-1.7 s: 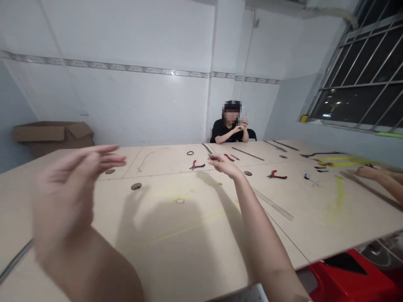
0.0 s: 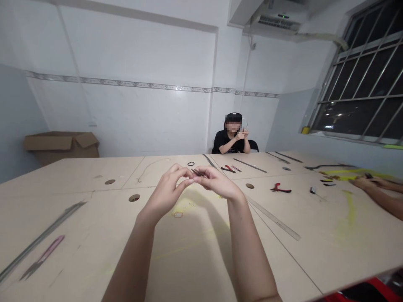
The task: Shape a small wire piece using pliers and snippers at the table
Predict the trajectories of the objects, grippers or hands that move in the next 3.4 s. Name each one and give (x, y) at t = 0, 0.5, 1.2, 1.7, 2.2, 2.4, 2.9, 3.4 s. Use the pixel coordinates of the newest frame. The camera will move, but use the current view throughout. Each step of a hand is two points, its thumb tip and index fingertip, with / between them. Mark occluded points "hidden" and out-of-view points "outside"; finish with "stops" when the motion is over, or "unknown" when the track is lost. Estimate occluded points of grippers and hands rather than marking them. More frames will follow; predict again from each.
left hand: (193, 176)/(195, 182) (192, 178)/(196, 184) (188, 172)/(189, 177) (188, 172)/(189, 177) (191, 173)/(191, 173) (192, 173)/(191, 174) (192, 173)/(192, 176) (190, 172)/(190, 173)
right hand: (192, 179)/(197, 182) (191, 181)/(196, 184) (194, 176)/(194, 179) (193, 172)/(194, 176) (194, 170)/(195, 175) (194, 169)/(195, 175) (193, 170)/(192, 174) (190, 168)/(189, 173)

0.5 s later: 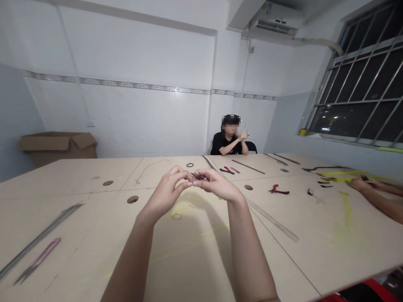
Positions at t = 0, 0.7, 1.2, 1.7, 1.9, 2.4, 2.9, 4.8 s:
pink-handled thread snips: (199, 176) (202, 174) (203, 170) (203, 172) (204, 171) (203, 172) (200, 173) (238, 194)
clear plastic ruler: (271, 219) (271, 219) (271, 219) (271, 219) (271, 219) (271, 219) (271, 219) (258, 211)
small thin wire piece: (192, 183) (188, 176) (189, 176) (191, 175) (191, 176) (191, 175) (189, 174) (182, 170)
left hand: (191, 180)/(195, 185) (188, 174)/(188, 179) (187, 174)/(188, 179) (191, 174)/(191, 174) (192, 175)/(191, 175) (192, 175)/(191, 178) (189, 173)/(190, 175) (184, 170)/(180, 172)
right hand: (191, 183)/(196, 186) (193, 178)/(193, 181) (193, 174)/(194, 178) (193, 172)/(194, 177) (193, 171)/(194, 176) (192, 172)/(192, 176) (190, 170)/(189, 175) (236, 195)/(240, 196)

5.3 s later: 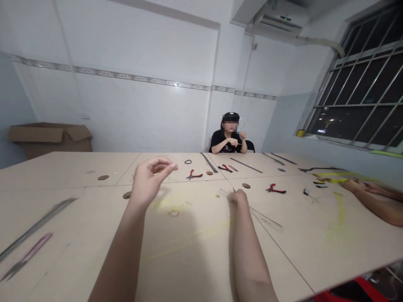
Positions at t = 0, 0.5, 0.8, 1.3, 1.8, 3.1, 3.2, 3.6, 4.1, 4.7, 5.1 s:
pink-handled thread snips: (234, 191) (236, 163) (225, 169) (214, 171) (216, 171) (219, 169) (219, 169) (219, 169) (221, 170) (222, 171) (217, 170)
clear plastic ruler: (254, 211) (244, 170) (223, 164) (218, 167) (218, 170) (210, 173) (209, 173) (205, 175) (198, 178) (207, 174) hidden
small thin wire piece: (177, 166) (177, 168) (179, 171) (182, 174) (183, 175) (188, 173) (189, 174) (188, 174) (189, 174) (189, 174) (186, 173)
left hand: (178, 165)/(173, 168) (178, 166)/(173, 170) (179, 167)/(174, 172) (182, 169)/(177, 173) (184, 170)/(179, 174) (190, 171)/(186, 175) (190, 171)/(186, 174) (190, 171)/(186, 174) (192, 172)/(187, 176) (192, 172)/(187, 176) (188, 170)/(183, 173)
right hand: (232, 194)/(235, 194) (229, 168)/(230, 169) (204, 169)/(216, 169) (192, 170)/(208, 171) (194, 171)/(210, 172) (199, 171)/(214, 173) (199, 171)/(215, 173) (198, 172)/(217, 175) (200, 172)/(216, 174) (201, 172)/(217, 175) (199, 172)/(213, 174)

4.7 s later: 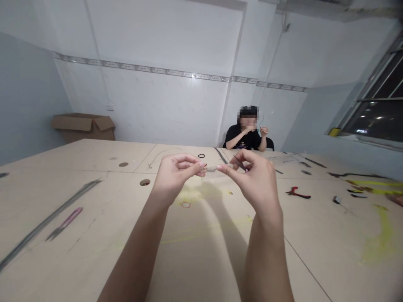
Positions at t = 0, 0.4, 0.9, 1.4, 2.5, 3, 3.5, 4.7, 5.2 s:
pink-handled thread snips: (241, 165) (235, 164) hidden hidden (202, 163) (204, 164) stops
small thin wire piece: (205, 166) (202, 164) (194, 157) stops
left hand: (208, 164)/(202, 167) (204, 161)/(198, 164) (196, 157)/(194, 162) (196, 157)/(193, 161) (192, 152)/(189, 159) (193, 154)/(190, 161) stops
right hand: (218, 165)/(235, 170) (214, 165)/(229, 168) (241, 185)/(245, 189) (240, 180)/(242, 183) (199, 167)/(194, 162) (200, 166)/(195, 162) (201, 165)/(196, 163) stops

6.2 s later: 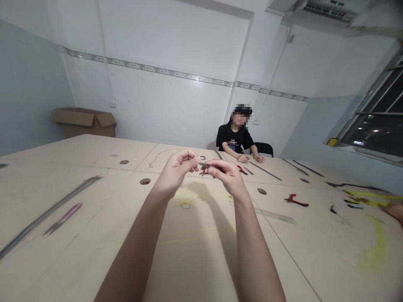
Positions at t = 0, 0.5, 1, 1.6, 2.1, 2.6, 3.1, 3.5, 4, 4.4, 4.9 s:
small thin wire piece: (199, 163) (199, 163) (199, 163) (198, 164) (200, 167) (203, 167) stops
left hand: (202, 158)/(198, 164) (202, 160)/(198, 165) (203, 160)/(198, 163) (202, 161)/(198, 165) (202, 164)/(200, 168) (204, 163)/(201, 170) (204, 164)/(202, 170) (204, 165)/(202, 170) (207, 165)/(205, 170) stops
right hand: (206, 170)/(203, 167) (205, 171)/(201, 168) (206, 171)/(204, 167) (205, 171)/(204, 169) (207, 172)/(205, 171) (209, 172)/(208, 170) (209, 173)/(207, 173) (210, 173)/(209, 174) stops

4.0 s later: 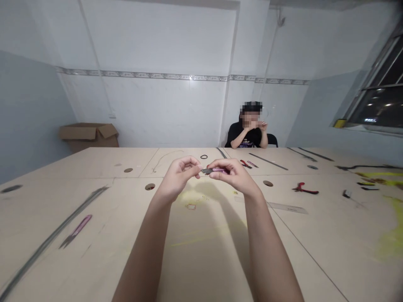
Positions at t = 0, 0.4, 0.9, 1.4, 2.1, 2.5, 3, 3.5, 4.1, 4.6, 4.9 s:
pink-handled thread snips: (213, 171) (214, 172) (214, 172) (215, 172) (217, 171) (217, 172) (216, 173) (217, 173) (225, 169) (226, 160) (214, 163)
right hand: (208, 175)/(207, 174) (208, 177)/(208, 175) (208, 177)/(208, 176) (208, 177)/(211, 177) (211, 176)/(211, 174) (210, 177)/(209, 176) (210, 176)/(209, 177) (210, 176)/(210, 178) (217, 171)/(217, 174) (213, 163)/(214, 168) (202, 169)/(202, 171)

